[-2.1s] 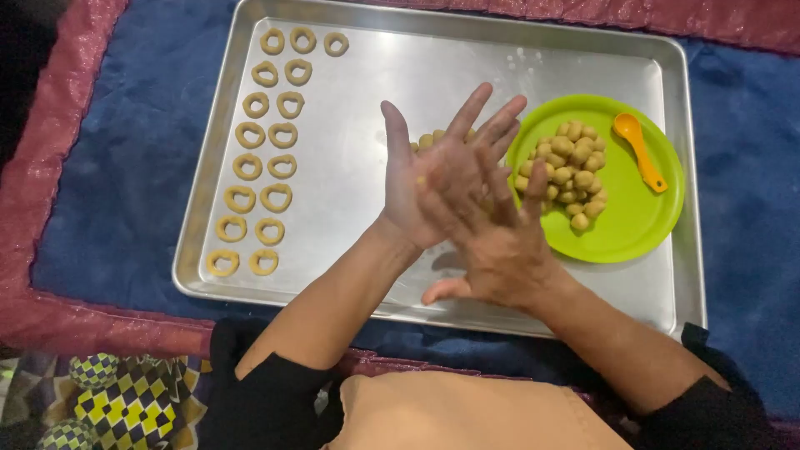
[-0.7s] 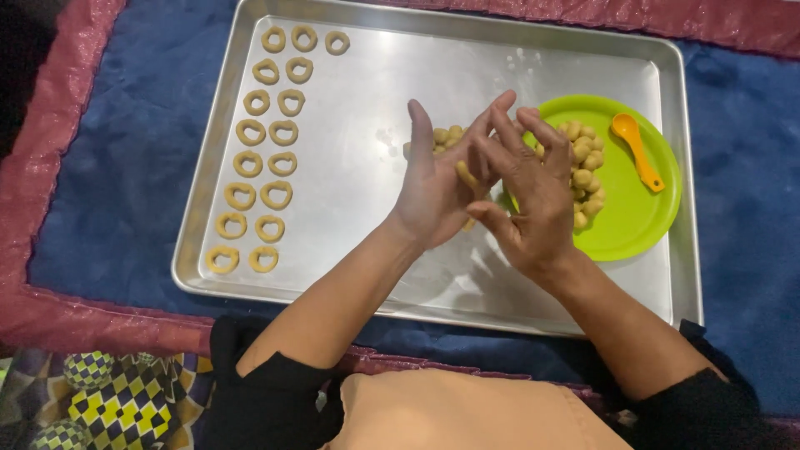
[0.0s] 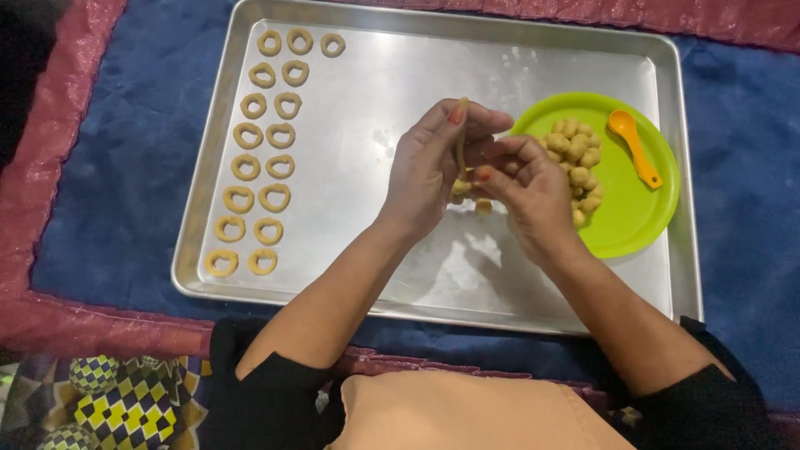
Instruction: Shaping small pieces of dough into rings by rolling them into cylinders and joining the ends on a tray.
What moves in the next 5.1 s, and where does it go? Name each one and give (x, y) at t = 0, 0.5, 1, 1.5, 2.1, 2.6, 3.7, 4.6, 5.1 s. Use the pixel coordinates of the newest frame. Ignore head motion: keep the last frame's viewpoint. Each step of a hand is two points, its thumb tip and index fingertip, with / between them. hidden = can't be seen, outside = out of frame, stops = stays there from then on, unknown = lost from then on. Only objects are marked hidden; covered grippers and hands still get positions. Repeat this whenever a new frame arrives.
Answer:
small yellow dough piece: (460, 144) (496, 147) (492, 159) (452, 120) (314, 89) (331, 76) stops
small yellow dough piece: hidden hidden hidden hidden hidden hidden (436, 137) (453, 132) (438, 132)
left hand: (460, 109)/(491, 119) (483, 141)/(480, 107) (483, 154)/(491, 137) (446, 137)/(451, 106) (312, 94)/(300, 73) (278, 72)/(291, 61) (377, 82)/(446, 37) (367, 95)/(474, 63) (353, 87)/(463, 54)
right hand: (479, 166)/(493, 148) (517, 149)/(517, 131) (506, 148)/(511, 133) (461, 120)/(466, 103) (326, 80)/(325, 79) (327, 83)/(328, 78) (429, 236)/(426, 155) (436, 234)/(453, 131) (419, 224)/(433, 121)

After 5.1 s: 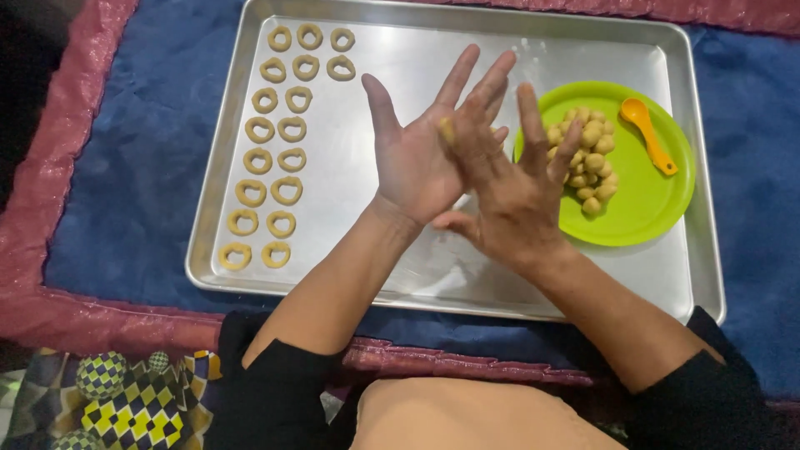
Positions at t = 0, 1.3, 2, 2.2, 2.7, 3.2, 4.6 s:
small yellow dough piece: (448, 130) (413, 173) (422, 164) (429, 161) (446, 152) (442, 152) (474, 178)
left hand: (360, 83)/(475, 49) (371, 93)/(466, 68) (376, 93)/(477, 69) (377, 96)/(480, 69) (377, 93)/(484, 66) (372, 93)/(486, 65) (432, 101)/(505, 80)
right hand: (428, 224)/(443, 119) (403, 285)/(404, 183) (409, 273)/(413, 170) (415, 270)/(416, 168) (425, 243)/(437, 134) (419, 244)/(433, 136) (468, 163)/(468, 158)

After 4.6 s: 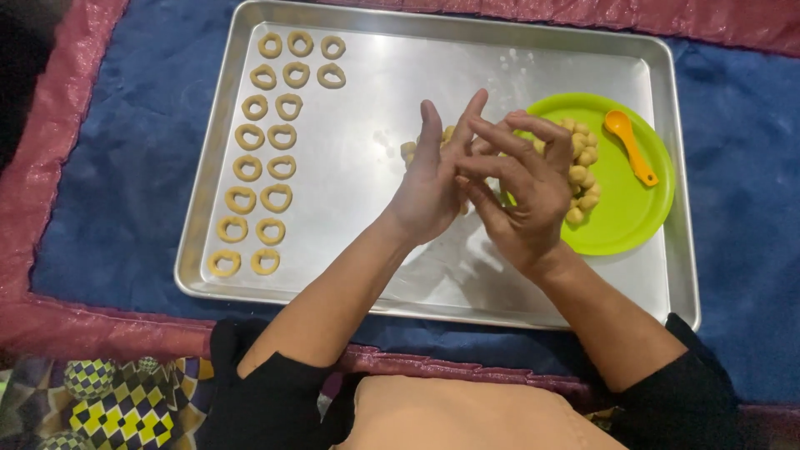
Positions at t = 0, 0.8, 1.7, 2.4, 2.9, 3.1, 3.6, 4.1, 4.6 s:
small yellow dough piece: (461, 188) (464, 136) (488, 151) (341, 121) (324, 123) (321, 107) stops
left hand: (419, 112)/(492, 90) (459, 112)/(465, 106) (475, 158)/(484, 139) (323, 124)/(320, 105) (311, 122)/(297, 103) (289, 113)/(292, 96) (422, 84)/(421, 54) (446, 104)/(446, 75) (347, 80)/(420, 35)
right hand: (456, 172)/(455, 167) (465, 167)/(479, 156) (499, 140)/(498, 138) (345, 120)/(344, 118) (329, 123)/(327, 126) (341, 108)/(332, 103) (431, 164)/(411, 167) (437, 160)/(445, 161) (409, 233)/(413, 150)

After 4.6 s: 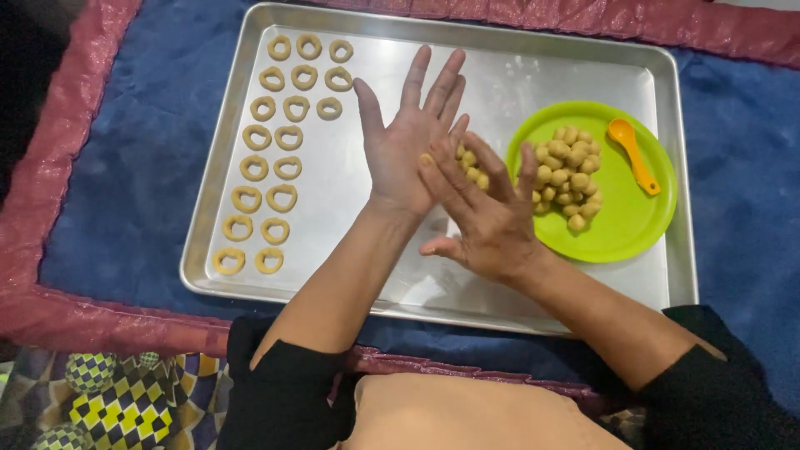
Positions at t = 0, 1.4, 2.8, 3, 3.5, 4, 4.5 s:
small yellow dough piece: (426, 160) (441, 156) (428, 172) (428, 176) (446, 169) (435, 170) (425, 172)
left hand: (355, 90)/(429, 46) (385, 99)/(486, 77) (385, 100)/(487, 81) (386, 98)/(482, 83) (382, 102)/(486, 80) (386, 103)/(488, 79) (387, 97)/(483, 79)
right hand: (414, 246)/(420, 162) (429, 252)/(441, 152) (414, 273)/(421, 174) (416, 280)/(419, 181) (425, 253)/(440, 148) (429, 257)/(432, 157) (417, 276)/(416, 181)

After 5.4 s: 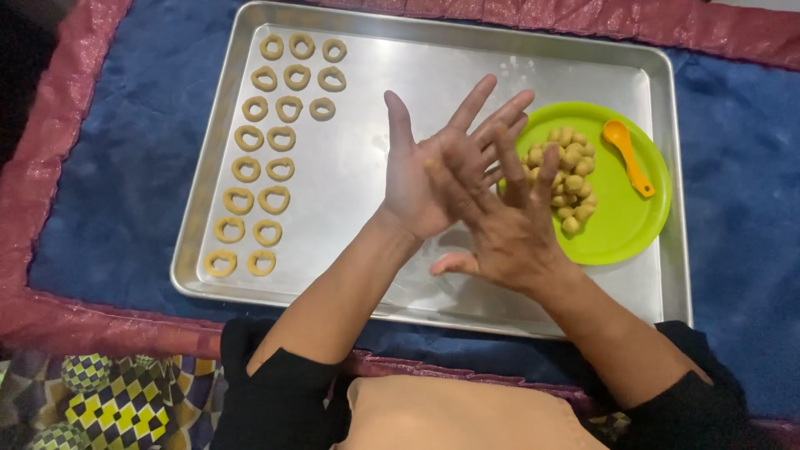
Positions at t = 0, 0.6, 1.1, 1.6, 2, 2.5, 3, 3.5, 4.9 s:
small yellow dough piece: (431, 165) (480, 184) (485, 137) (501, 144) (497, 148) (469, 136) (312, 138) stops
left hand: (381, 98)/(493, 76) (450, 116)/(528, 111) (490, 122)/(500, 116) (491, 142)/(485, 124) (486, 147)/(491, 134) (468, 138)/(465, 121) (295, 137)/(294, 114) (289, 127)/(286, 110) (381, 101)/(484, 70)
right hand: (424, 271)/(428, 165) (483, 166)/(486, 163) (466, 175)/(481, 141) (517, 143)/(521, 123) (503, 146)/(513, 132) (478, 128)/(475, 118) (319, 128)/(317, 125) (320, 121)/(314, 116) (449, 237)/(476, 135)

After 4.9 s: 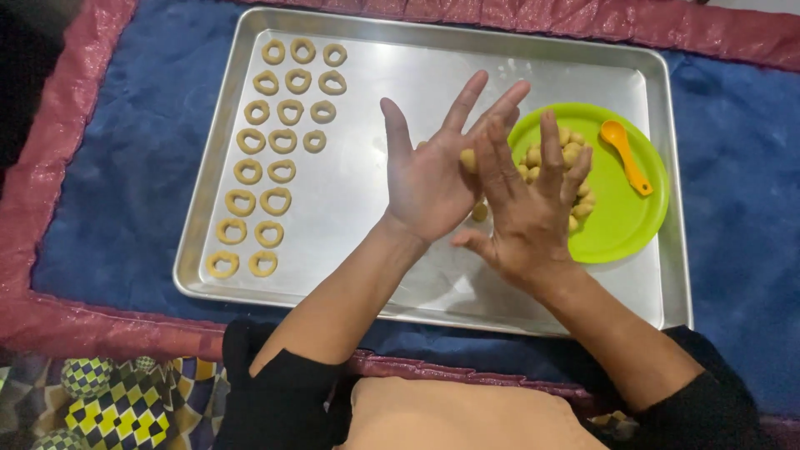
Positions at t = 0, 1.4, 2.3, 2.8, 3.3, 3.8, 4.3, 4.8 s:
small yellow dough piece: (469, 160) (432, 173) (418, 184) (433, 177) (459, 178) (446, 173) (427, 182) (427, 187)
left hand: (380, 106)/(482, 74) (372, 108)/(481, 80) (376, 111)/(467, 90) (378, 113)/(481, 83) (386, 112)/(492, 89) (384, 113)/(488, 86) (391, 110)/(494, 91) (391, 113)/(494, 92)
right hand: (449, 239)/(475, 139) (415, 277)/(423, 174) (411, 290)/(411, 194) (427, 277)/(427, 179) (437, 251)/(449, 153) (429, 262)/(440, 159) (420, 278)/(423, 184) (422, 284)/(421, 191)

